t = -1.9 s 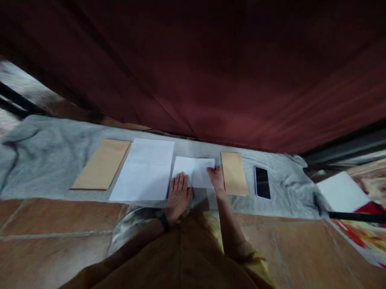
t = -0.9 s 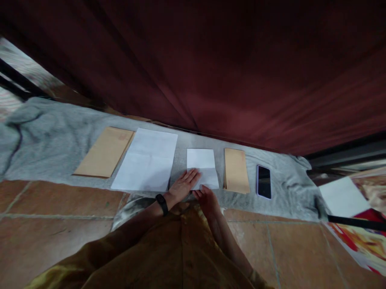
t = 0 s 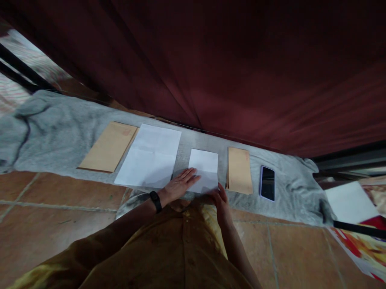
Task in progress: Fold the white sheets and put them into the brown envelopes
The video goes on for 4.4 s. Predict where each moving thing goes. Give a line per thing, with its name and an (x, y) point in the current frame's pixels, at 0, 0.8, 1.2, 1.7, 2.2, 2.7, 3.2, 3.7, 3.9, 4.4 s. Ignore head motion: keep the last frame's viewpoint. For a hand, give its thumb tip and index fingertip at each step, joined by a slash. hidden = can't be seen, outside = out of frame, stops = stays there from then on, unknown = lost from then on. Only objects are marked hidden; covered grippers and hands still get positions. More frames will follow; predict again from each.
left hand: (184, 184)/(200, 178) (177, 185)/(192, 179) (177, 185)/(190, 181) (180, 181)/(189, 179) (180, 179)/(190, 177) (182, 180)/(188, 179) (183, 172)/(195, 166) (174, 185)/(193, 179) (185, 186)/(193, 184) (192, 164)/(189, 169)
right hand: (213, 192)/(216, 184) (215, 189)/(214, 182) (215, 190)/(211, 183) (213, 192)/(211, 181) (215, 190)/(210, 179) (215, 188)/(209, 183) (215, 181)/(213, 170) (211, 193)/(203, 184) (208, 193)/(202, 186) (214, 176)/(211, 178)

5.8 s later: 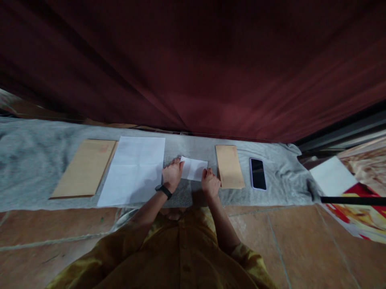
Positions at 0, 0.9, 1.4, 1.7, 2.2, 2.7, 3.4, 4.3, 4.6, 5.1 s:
left hand: (183, 163)/(179, 163) (179, 165)/(179, 161) (188, 179)/(190, 168) (189, 179)/(190, 166) (188, 180)/(190, 167) (186, 178)/(185, 166) (189, 173)/(190, 160) (186, 182)/(189, 173) (184, 182)/(191, 176) (182, 182)/(191, 175)
right hand: (206, 172)/(207, 174) (205, 172)/(207, 174) (205, 172)/(207, 174) (205, 172)/(207, 173) (187, 172)/(187, 164) (193, 174)/(195, 164) (197, 175)/(202, 165) (197, 176)/(203, 165) (198, 176)/(203, 165) (196, 181)/(192, 172)

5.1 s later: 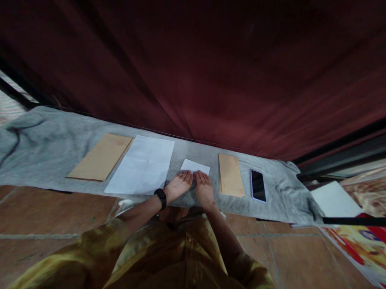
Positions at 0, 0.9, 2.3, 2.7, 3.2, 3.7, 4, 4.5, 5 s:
left hand: (185, 182)/(194, 177) (180, 168)/(179, 164) (197, 197)/(198, 182) (197, 197)/(199, 184) (190, 196)/(191, 182) (190, 185)/(191, 173) (204, 178)/(202, 167) (192, 176)/(189, 165) (190, 177)/(188, 166)
right hand: (198, 183)/(195, 174) (209, 178)/(205, 175) (202, 179)/(201, 179) (207, 180)/(207, 176) (195, 180)/(197, 170) (197, 180)/(202, 169) (200, 182)/(201, 170) (197, 179)/(202, 169) (195, 176)/(197, 167)

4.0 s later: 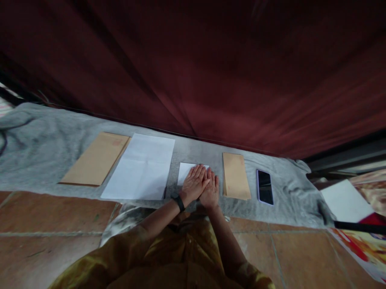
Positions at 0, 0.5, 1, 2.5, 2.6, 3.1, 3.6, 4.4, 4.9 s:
left hand: (207, 180)/(206, 168) (195, 178)/(191, 166) (193, 179)/(190, 166) (198, 183)/(190, 166) (198, 183)/(190, 166) (198, 183)/(190, 166) (191, 182)/(186, 169) (187, 189)/(195, 180) (197, 185)/(203, 176)
right hand: (203, 183)/(204, 171) (200, 181)/(205, 170) (197, 177)/(199, 167) (209, 185)/(211, 174) (210, 185)/(211, 174) (209, 184)/(210, 173) (202, 183)/(203, 172) (207, 184)/(207, 173) (210, 183)/(209, 174)

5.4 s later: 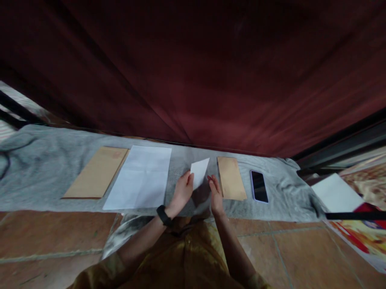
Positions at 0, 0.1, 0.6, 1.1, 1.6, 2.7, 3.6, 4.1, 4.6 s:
folded white sheet: (198, 173) (198, 175) (194, 183) stops
brown envelope: (98, 172) (98, 172) (98, 172) (98, 172) (98, 172) (98, 172) (101, 172) (99, 169) (102, 160)
left hand: (193, 176)/(196, 178) (190, 174)/(193, 175) (183, 178)/(183, 177) (180, 183)/(181, 184) (183, 184)/(183, 182) (191, 202)/(187, 186) (103, 184)/(83, 177) (91, 180)/(71, 171) (101, 176)/(92, 177)
right hand: (212, 182)/(212, 176) (210, 182)/(209, 176) (206, 184)/(205, 185) (204, 182)/(206, 172) (191, 188)/(193, 177) (196, 190)/(199, 178) stops

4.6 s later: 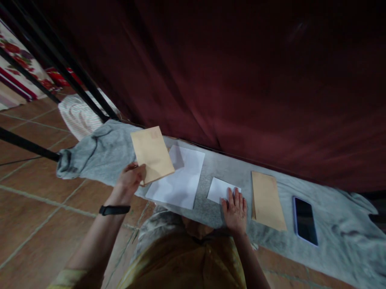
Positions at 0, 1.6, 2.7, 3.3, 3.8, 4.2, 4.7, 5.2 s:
brown envelope: (153, 154) hidden (177, 171) stops
right hand: (224, 201)/(230, 190) (224, 200)/(231, 189) (229, 201)/(231, 190) (222, 193)/(221, 185) unknown

